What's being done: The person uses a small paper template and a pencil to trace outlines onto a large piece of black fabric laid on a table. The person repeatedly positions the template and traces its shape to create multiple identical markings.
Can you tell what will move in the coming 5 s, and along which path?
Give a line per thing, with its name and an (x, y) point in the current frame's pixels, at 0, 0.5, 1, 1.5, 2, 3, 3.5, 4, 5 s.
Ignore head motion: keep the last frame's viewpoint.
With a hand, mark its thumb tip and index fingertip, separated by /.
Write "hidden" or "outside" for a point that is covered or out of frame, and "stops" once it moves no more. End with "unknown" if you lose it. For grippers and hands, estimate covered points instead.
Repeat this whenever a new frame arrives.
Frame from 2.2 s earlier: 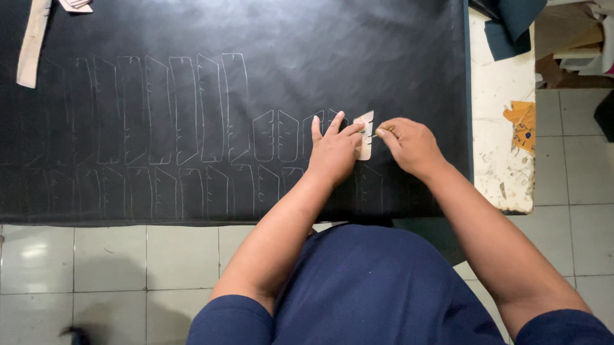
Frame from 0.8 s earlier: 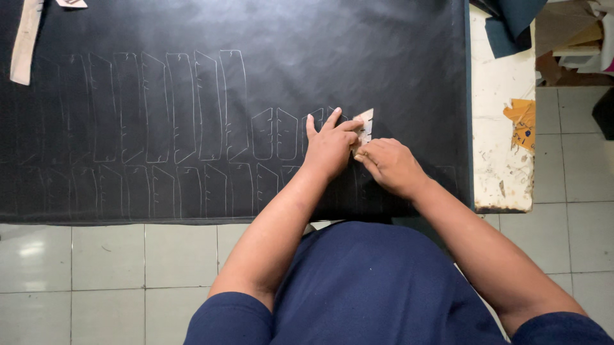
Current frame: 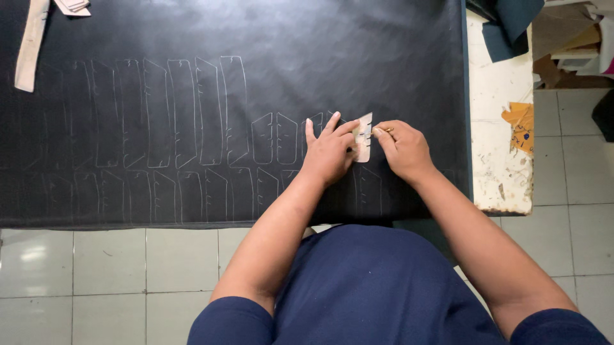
small notched paper template: (363, 138) (362, 138) (359, 136) (383, 136) (380, 138) (381, 138) (382, 137) (378, 131) (380, 131)
thin gold pencil: (382, 132) (377, 128) (373, 146) (404, 143) (400, 147) (400, 147) (399, 145) (390, 139) (387, 127)
left hand: (353, 153)/(352, 149) (352, 152)/(353, 146) (351, 136)/(346, 124) (367, 156)/(366, 141) (370, 159)/(372, 138) (371, 159)/(372, 138) (371, 159)/(380, 150) (383, 174)/(379, 154) (385, 173)/(384, 159)
right hand: (378, 130)/(377, 128) (373, 129)/(371, 128) (368, 154)/(366, 141) (390, 148)/(395, 144) (391, 156)/(390, 135) (391, 157)/(390, 135) (391, 157)/(392, 135) (380, 141)/(381, 139) (382, 130)/(383, 131)

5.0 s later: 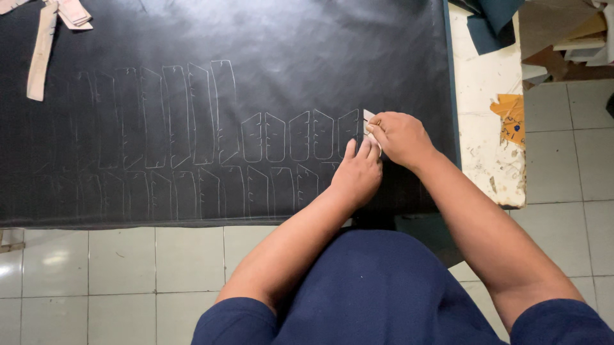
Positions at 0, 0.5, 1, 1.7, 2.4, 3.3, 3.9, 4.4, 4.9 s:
small notched paper template: (369, 127) (372, 130) (373, 132) (373, 134) (373, 133) (370, 132) (399, 132) (393, 134) (392, 135)
thin gold pencil: (375, 124) (375, 111) (378, 102) (393, 151) (386, 148) (386, 144) (421, 140) (411, 144) (410, 147)
left hand: (376, 169)/(375, 156) (368, 160)/(375, 153) (362, 151)/(369, 151) (359, 149)/(367, 152) (359, 150)/(366, 150) (365, 145)/(366, 134) (372, 156)/(379, 143) (372, 162)/(384, 141) (371, 162)/(383, 142)
right hand: (370, 126)/(372, 128) (372, 113)/(373, 114) (374, 104)/(375, 104) (387, 152)/(387, 149) (380, 149)/(381, 147) (380, 146)/(380, 135) (401, 145)/(411, 145) (402, 150)/(403, 132) (401, 152)/(402, 135)

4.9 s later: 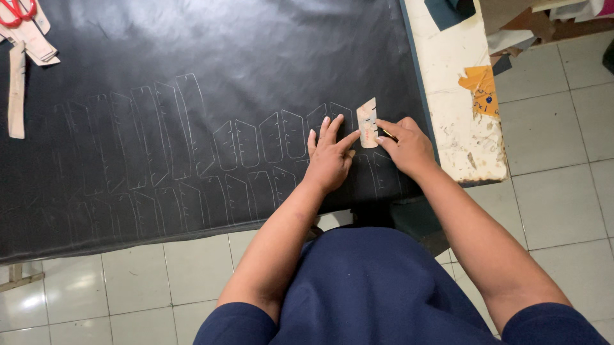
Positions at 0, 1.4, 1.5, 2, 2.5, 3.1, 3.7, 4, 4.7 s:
thin gold pencil: (388, 133) (386, 134) (387, 134) (388, 133) (383, 103) (366, 110) (386, 90) (387, 93) (388, 116)
left hand: (350, 154)/(359, 132) (354, 154)/(368, 138) (354, 157)/(368, 138) (357, 159)/(370, 138) (376, 161)/(373, 133) (373, 162)/(372, 138) (371, 159)/(375, 138) (368, 158)/(374, 136) (366, 157)/(375, 136)
right hand: (378, 140)/(378, 123) (378, 142)/(378, 124) (378, 144)/(378, 123) (377, 149)/(379, 123) (383, 110)/(383, 109) (358, 113)/(362, 115) (379, 90)/(381, 91) (378, 94)/(382, 94) (381, 120)/(381, 117)

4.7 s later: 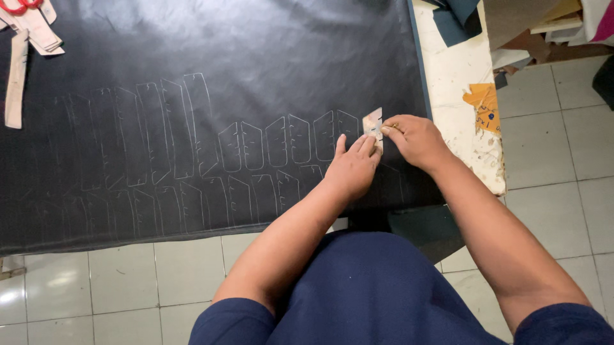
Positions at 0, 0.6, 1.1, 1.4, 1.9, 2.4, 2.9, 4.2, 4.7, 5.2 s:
small notched paper template: (373, 130) (374, 130) (375, 131) (374, 130) (374, 132) (373, 132) (371, 132) (394, 132) stops
thin gold pencil: (392, 127) (394, 137) (387, 155) (379, 153) (396, 144) (392, 127) (388, 143) (413, 140) stops
left hand: (369, 165)/(378, 145) (362, 157)/(378, 151) (360, 152)/(378, 151) (355, 152)/(375, 150) (360, 155)/(374, 147) (365, 158)/(373, 147) (364, 142)/(364, 132) (376, 161)/(385, 135) stops
right hand: (385, 129)/(385, 127) (391, 139)/(390, 135) (383, 160)/(384, 157) (374, 156)/(373, 151) (390, 144)/(393, 143) (385, 124)/(385, 123) (380, 144)/(380, 133) (403, 147)/(403, 129) stops

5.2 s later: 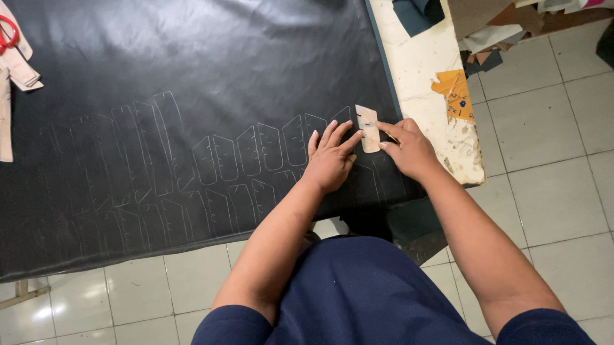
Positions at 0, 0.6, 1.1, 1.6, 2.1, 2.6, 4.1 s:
thin gold pencil: (390, 136) (391, 136) (390, 136) (390, 136) (373, 127) (372, 125) (370, 96)
left hand: (352, 159)/(360, 132) (348, 162)/(367, 139) (348, 161)/(366, 140) (363, 163)/(368, 151) (370, 171)/(368, 141) (378, 165)/(367, 138) (369, 161)/(374, 149)
right hand: (382, 146)/(379, 125) (382, 146)/(379, 125) (381, 146)/(379, 125) (383, 146)/(379, 125) (366, 129)/(366, 128) (366, 127)/(367, 126) (364, 99)/(362, 98)

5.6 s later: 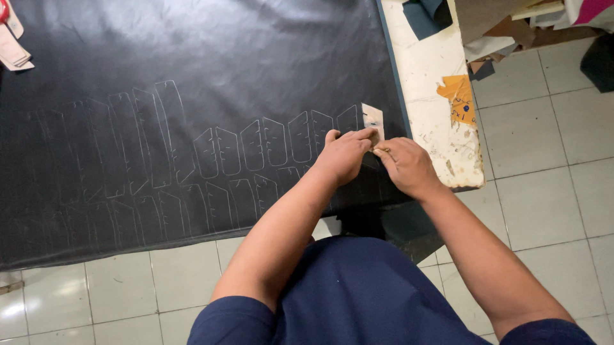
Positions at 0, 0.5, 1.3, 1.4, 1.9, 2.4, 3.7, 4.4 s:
small notched paper template: (374, 126) (375, 127) (372, 126) (372, 125) (372, 125) (372, 125) (395, 129) (421, 93)
thin gold pencil: (383, 149) (396, 127) (379, 130) (363, 138) (321, 141) hidden (423, 118) (460, 102)
left hand: (352, 153)/(369, 150) (353, 154)/(372, 149) (357, 162)/(373, 148) (332, 170)/(347, 154) (187, 183)/(176, 169) (181, 181)/(172, 168) outside/(15, 251) (247, 184)/(237, 166)
right hand: (377, 151)/(378, 147) (394, 126)/(393, 123) (385, 132)/(374, 118) (362, 145)/(359, 127) (313, 151)/(318, 133) (251, 186)/(239, 162) (406, 123)/(416, 122) (437, 103)/(444, 99)

